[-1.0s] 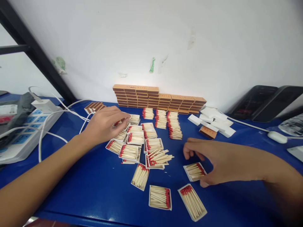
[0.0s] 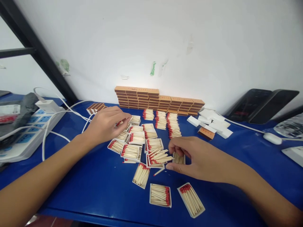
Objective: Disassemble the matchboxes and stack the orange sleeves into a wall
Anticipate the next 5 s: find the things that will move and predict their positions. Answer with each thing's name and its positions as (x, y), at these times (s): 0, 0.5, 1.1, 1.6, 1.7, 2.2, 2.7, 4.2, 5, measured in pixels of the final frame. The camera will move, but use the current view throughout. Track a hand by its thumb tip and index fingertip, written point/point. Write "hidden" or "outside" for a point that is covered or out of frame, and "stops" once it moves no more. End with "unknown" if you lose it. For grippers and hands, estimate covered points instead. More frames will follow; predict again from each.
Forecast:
overfilled white match tray: (158, 157) (158, 157) (157, 158) (157, 157) (157, 158) (157, 158) (158, 159) (159, 147) (148, 112)
single red-tipped match: (160, 172) (163, 178) stops
left hand: (129, 120)/(131, 120) (133, 127)/(134, 124) (158, 172)/(152, 153) (158, 167)/(154, 153) (157, 167)/(154, 153) (155, 166)/(145, 152) (157, 167)/(149, 154) (159, 157)/(154, 143) (146, 114)/(142, 110)
right hand: (169, 166)/(174, 156) (171, 164)/(176, 155) (166, 164)/(175, 163) (164, 167)/(177, 168) (163, 167)/(176, 167) (164, 169)/(171, 159) (163, 170)/(168, 159) (166, 161)/(160, 137) (148, 128)/(151, 134)

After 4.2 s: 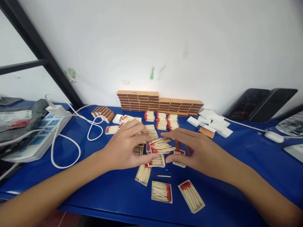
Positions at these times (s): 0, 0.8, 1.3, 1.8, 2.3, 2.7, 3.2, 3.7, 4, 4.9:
overfilled white match tray: (160, 146) (149, 114) (148, 118) (148, 120) (147, 119) (147, 121) (147, 121) (148, 121) (148, 123) (147, 128)
white tray of matches: (143, 175) (143, 175) (140, 181) stops
white tray of matches: (157, 161) (157, 161) (159, 177) stops
white tray of matches: (156, 144) (156, 144) (159, 158) stops
left hand: (159, 155)/(154, 143) (146, 116)/(143, 112) (148, 124)/(145, 119) (147, 128)/(143, 124) (146, 128)/(142, 125) (145, 128)/(143, 125) (146, 128)/(142, 126) (145, 130)/(142, 127) stops
right hand: (166, 158)/(160, 137) (149, 128)/(152, 135) (147, 132)/(150, 138) (154, 128)/(153, 125) (151, 128)/(152, 124) (151, 127)/(150, 125) (149, 123)/(151, 124) (149, 122)/(149, 122) (147, 122)/(149, 122) (149, 117)/(149, 118)

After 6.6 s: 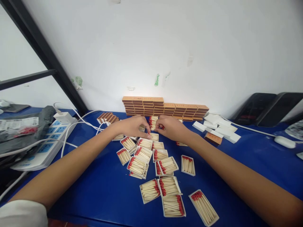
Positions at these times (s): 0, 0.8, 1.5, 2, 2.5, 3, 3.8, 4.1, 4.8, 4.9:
overfilled white match tray: (153, 136) (153, 136) (153, 136) (153, 136) (153, 136) (154, 133) (155, 127) (155, 126) stops
left hand: (152, 139)/(151, 135) (152, 137)/(151, 133) (152, 138)/(153, 130) (152, 136)/(152, 133) (150, 129)/(150, 128) (152, 139)/(152, 132) (154, 127)/(152, 127) (152, 127)/(152, 122) (152, 130)/(152, 113) (152, 131)/(152, 111)
right hand: (156, 129)/(158, 130) (157, 125)/(160, 126) (157, 125)/(160, 127) (158, 127)/(159, 128) (154, 131)/(157, 134) (158, 131)/(158, 132) (157, 127)/(159, 125) (157, 125)/(159, 123) (157, 128)/(155, 122) (157, 127)/(155, 120)

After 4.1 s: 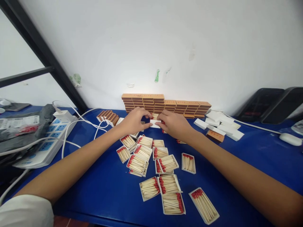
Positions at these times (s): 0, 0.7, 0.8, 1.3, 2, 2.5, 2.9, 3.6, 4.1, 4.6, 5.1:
overfilled white match tray: (155, 124) (155, 122) (156, 121) (171, 109) (218, 116) (214, 118) hidden hidden hidden hidden hidden
orange matchbox sleeve: (215, 136) (215, 136) (215, 136) (215, 136) (215, 136) (215, 136) (215, 135) (181, 130) (175, 126) (179, 124) (173, 100)
white inner matchbox tray: hidden hidden hidden hidden hidden hidden hidden hidden hidden (161, 124) (154, 117)
left hand: (152, 124)/(152, 119) (153, 128)/(152, 110) (152, 129)/(152, 109) (154, 133)/(153, 112) (154, 132)/(152, 115) (153, 131)/(152, 115) (153, 122)/(153, 110) (179, 139)/(176, 124) (173, 132)/(175, 120) (171, 130)/(170, 117) (157, 120)/(154, 113)
right hand: (157, 123)/(159, 121) (157, 126)/(155, 119) (157, 125)/(155, 118) (170, 113)/(165, 104) (220, 115)/(225, 117) (215, 126)/(219, 126) (214, 138)/(218, 136) (188, 137)/(184, 128) (181, 130)/(181, 129) (183, 125)/(182, 129) (175, 100)/(180, 101)

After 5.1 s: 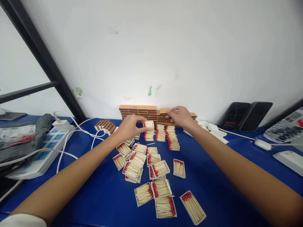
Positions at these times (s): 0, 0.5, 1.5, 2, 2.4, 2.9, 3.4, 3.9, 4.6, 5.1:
white inner matchbox tray: (149, 125) (149, 125) (162, 144) (161, 143) (161, 140) (161, 139) (161, 139) (161, 138) (165, 157) (163, 153)
left hand: (150, 128)/(149, 122) (151, 130)/(150, 123) (158, 132)/(156, 128) (152, 128)/(153, 127) (154, 132)/(154, 134) (155, 136)/(156, 135) (151, 146)/(155, 133) (150, 143)/(155, 134) (148, 139)/(152, 132) (147, 137)/(151, 132)
right hand: (167, 111)/(170, 112) (163, 112)/(166, 111) (164, 148)/(163, 144) (163, 145)/(162, 144) (163, 141)/(165, 143) (165, 138)/(163, 135) (163, 142)/(160, 136) (164, 141)/(160, 136) (169, 160)/(167, 157) (165, 156)/(166, 156)

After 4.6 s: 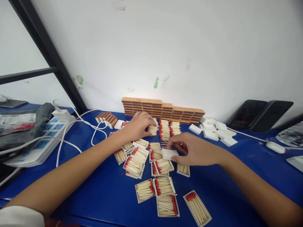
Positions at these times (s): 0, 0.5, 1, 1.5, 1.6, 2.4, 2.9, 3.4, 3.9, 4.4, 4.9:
small white match tray: (183, 168) (183, 168) (183, 168) (181, 164) (181, 163) (167, 147) (166, 141) (166, 140) (166, 140) (196, 131) (198, 132)
white inner matchbox tray: (169, 154) (168, 150) (211, 134) (209, 145) stops
left hand: (151, 134)/(155, 127) (150, 132)/(155, 127) (156, 130)/(158, 126) (158, 131)/(160, 128) (157, 131)/(160, 128) (157, 130)/(158, 128) (157, 131)/(159, 129) (158, 131)/(159, 130) (157, 131)/(158, 129) stops
right hand: (173, 157)/(171, 154) (169, 153)/(169, 153) (200, 130)/(203, 129) (179, 165)/(190, 166) (180, 164)/(184, 163) (166, 151)/(166, 146) (167, 140)/(167, 138) (168, 144)/(164, 137) (168, 144)/(164, 137) (188, 131)/(188, 128) (166, 148)/(166, 150)

